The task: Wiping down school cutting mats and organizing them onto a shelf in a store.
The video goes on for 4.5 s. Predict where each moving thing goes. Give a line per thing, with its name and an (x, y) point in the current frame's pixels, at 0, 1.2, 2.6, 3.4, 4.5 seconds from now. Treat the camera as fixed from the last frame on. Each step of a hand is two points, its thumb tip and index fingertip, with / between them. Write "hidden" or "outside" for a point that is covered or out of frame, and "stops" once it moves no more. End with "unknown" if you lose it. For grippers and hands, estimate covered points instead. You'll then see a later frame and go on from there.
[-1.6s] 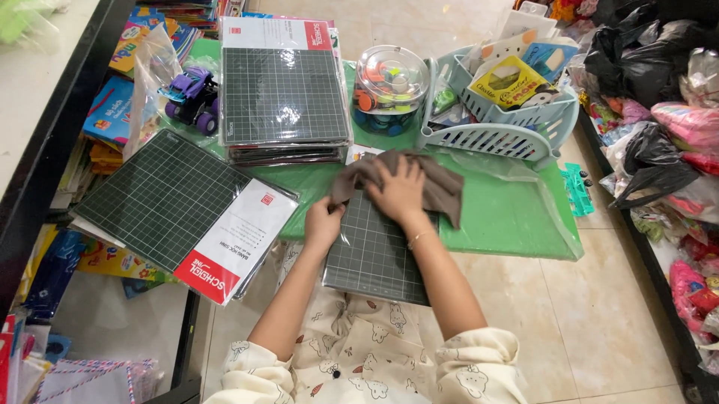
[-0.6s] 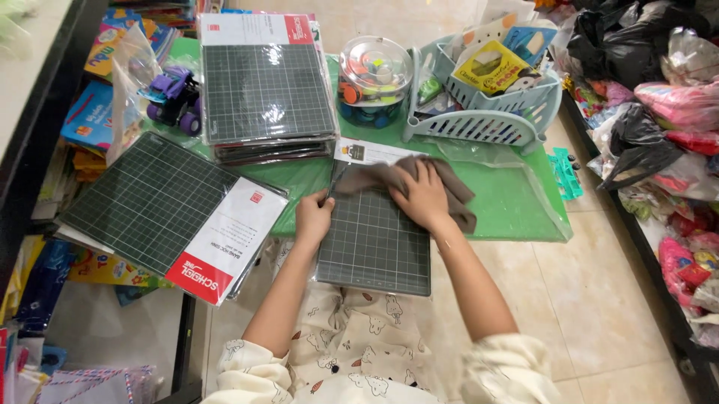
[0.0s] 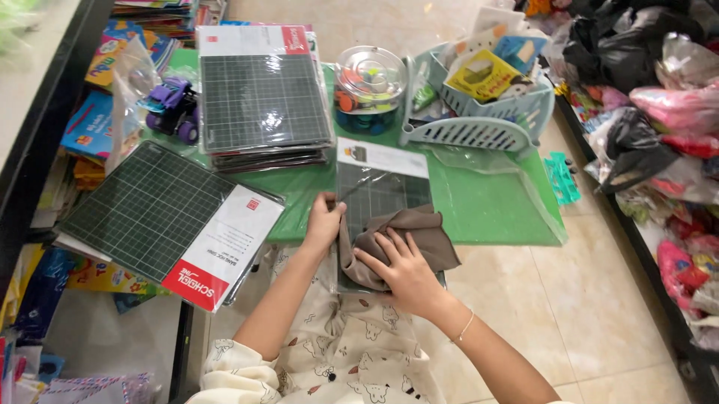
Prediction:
brown cloth: (407, 239) (426, 205) (438, 233) (491, 204) (474, 217)
dark grid mat with red and white label: (386, 213) (389, 208) (392, 212) (398, 227) (207, 282)
left hand: (342, 204)/(337, 198) (333, 199)/(331, 200) (343, 209)/(334, 199) (357, 234)/(353, 220) (211, 369)/(203, 339)
right hand: (369, 301)/(355, 250) (403, 224)/(398, 196) (412, 242)/(418, 207) (476, 201)/(505, 168) (308, 266)/(300, 225)

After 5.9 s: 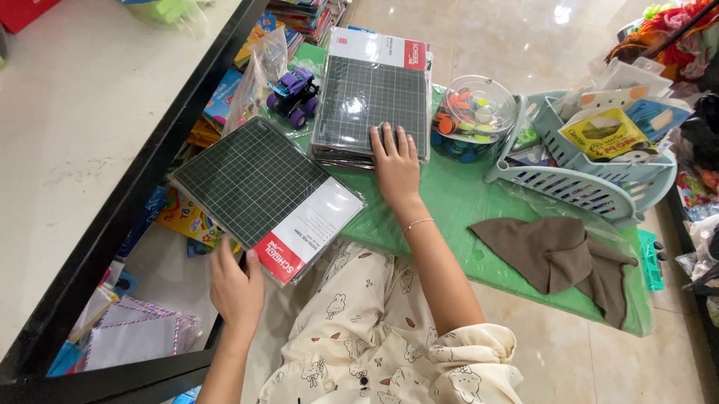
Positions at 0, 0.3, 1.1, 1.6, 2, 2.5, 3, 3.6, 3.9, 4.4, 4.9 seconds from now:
brown cloth: (559, 258) (559, 258) (559, 258) (564, 231) (615, 226) (475, 221) (451, 222) (446, 208) (489, 229) (453, 233) (521, 221)
dark grid mat with red and white label: (373, 95) (376, 96) (385, 143) (399, 223) (439, 246) (448, 244) (455, 235) (450, 235) (453, 235) (460, 233) (455, 237)
left hand: (252, 251)/(233, 235) (298, 196)/(285, 173) (338, 174)/(342, 175) (329, 233)/(338, 225) (381, 223)/(382, 217) (395, 205)/(400, 201) (398, 200)/(403, 197) (377, 178)/(381, 168) (405, 200)/(398, 189) (402, 199)/(402, 196) (402, 200)/(400, 198)
right hand: (375, 154)/(373, 127) (378, 153)/(373, 128) (395, 217)/(385, 200) (500, 217)/(555, 192) (626, 213)/(639, 218) (429, 238)/(444, 202) (413, 263)/(416, 230) (390, 228)/(401, 201) (443, 248)/(455, 218) (395, 255)/(410, 224) (470, 230)/(485, 202)

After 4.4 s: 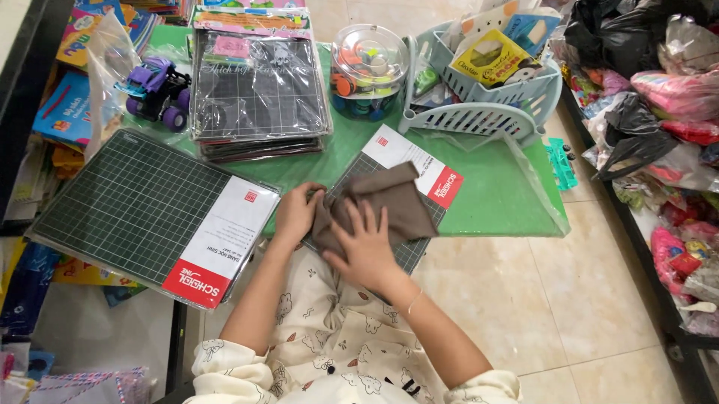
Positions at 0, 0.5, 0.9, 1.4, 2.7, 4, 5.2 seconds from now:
brown cloth: (376, 213) (436, 177) (376, 168) (374, 244) (374, 207) (438, 188) (495, 193)
dark grid mat with red and white label: (384, 209) (380, 215) (374, 216) (379, 217) (382, 226) (384, 217) (391, 240)
left hand: (321, 191)/(320, 188) (321, 193)/(320, 191) (294, 175)/(304, 179) (277, 191)/(310, 189) (301, 209)/(307, 201) (316, 214)/(309, 203) (329, 263)/(329, 239)
right hand: (332, 251)/(337, 215) (396, 198)/(401, 167) (331, 195)/(336, 165) (349, 288)/(330, 248) (345, 231)/(337, 202) (408, 197)/(411, 171) (474, 190)/(487, 175)

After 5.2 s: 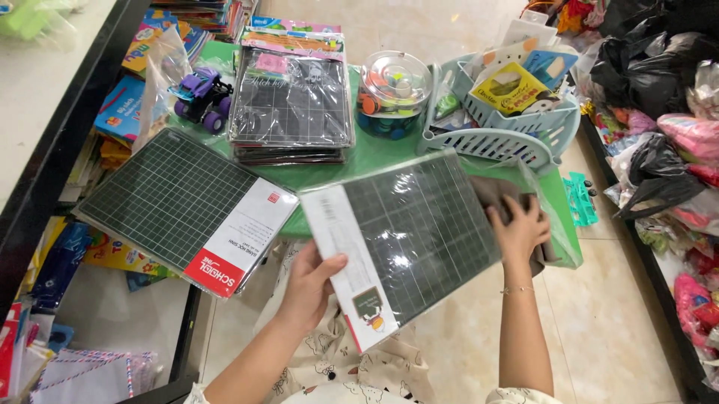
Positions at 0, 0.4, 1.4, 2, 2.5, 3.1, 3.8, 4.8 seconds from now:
brown cloth: (511, 215) (482, 233) (482, 233) (482, 233) (482, 233) (482, 233) (482, 233) hidden
dark grid mat with red and white label: (402, 245) (354, 176) (182, 247) (196, 265) (233, 175) (291, 149) (35, 218) outside
stack of dark grid mats: hidden hidden (184, 252) (197, 268) (234, 177) (291, 149) (38, 220) outside
left hand: (341, 259)/(344, 237) (331, 296)/(325, 277) (210, 306)/(195, 312) (209, 318)/(191, 304) (242, 265)/(209, 241) (248, 218)/(227, 204) (104, 330)/(63, 339) outside
right hand: (490, 211)/(505, 197) (398, 230)/(407, 195) (245, 211)/(240, 202) (243, 224)/(269, 229) (318, 198)/(327, 195) (321, 201)/(324, 189) (201, 226)/(185, 201) outside

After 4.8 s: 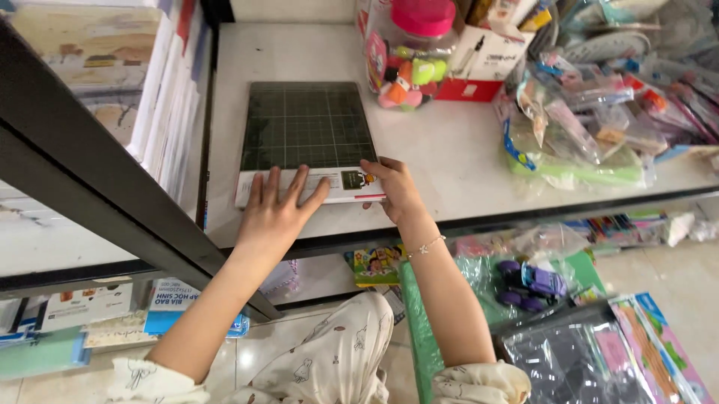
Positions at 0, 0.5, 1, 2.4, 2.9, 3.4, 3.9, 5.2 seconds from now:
dark grid mat with red and white label: (308, 141) (305, 117) (314, 151) (290, 89) (288, 84) (287, 75) (284, 66) (289, 52)
stack of dark grid mats: (308, 145) (305, 121) (314, 154) (290, 91) (289, 86) (287, 77) (284, 67) (289, 54)
left hand: (295, 206)/(324, 176) (322, 166)/(335, 143) (309, 197)/(339, 170) (322, 111)/(341, 100) (323, 109)/(337, 96) (322, 99)/(336, 85) (315, 104)/(320, 81) (247, 81)/(241, 78)
right hand: (364, 160)/(359, 164) (365, 136)/(358, 137) (407, 133)/(394, 134) (355, 131)/(356, 107) (350, 120)/(349, 100) (345, 122)/(349, 99) (329, 114)/(337, 94) (325, 84)/(336, 77)

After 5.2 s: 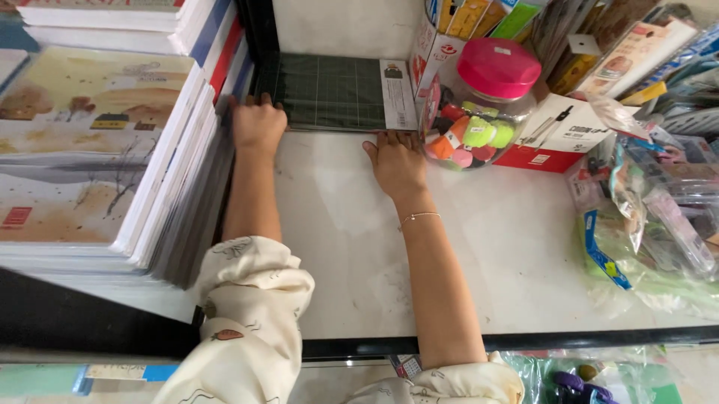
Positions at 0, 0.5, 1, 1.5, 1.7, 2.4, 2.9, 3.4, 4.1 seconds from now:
packaged black mat with colorful header: outside outside outside outside outside outside (405, 393) outside outside
left hand: (281, 126)/(275, 122) (278, 131)/(281, 117) (345, 188)/(329, 155) (512, 395)/(515, 346) outside outside outside outside outside
right hand: (367, 144)/(381, 134) (358, 173)/(373, 146) (410, 247)/(432, 209) outside outside outside outside outside outside

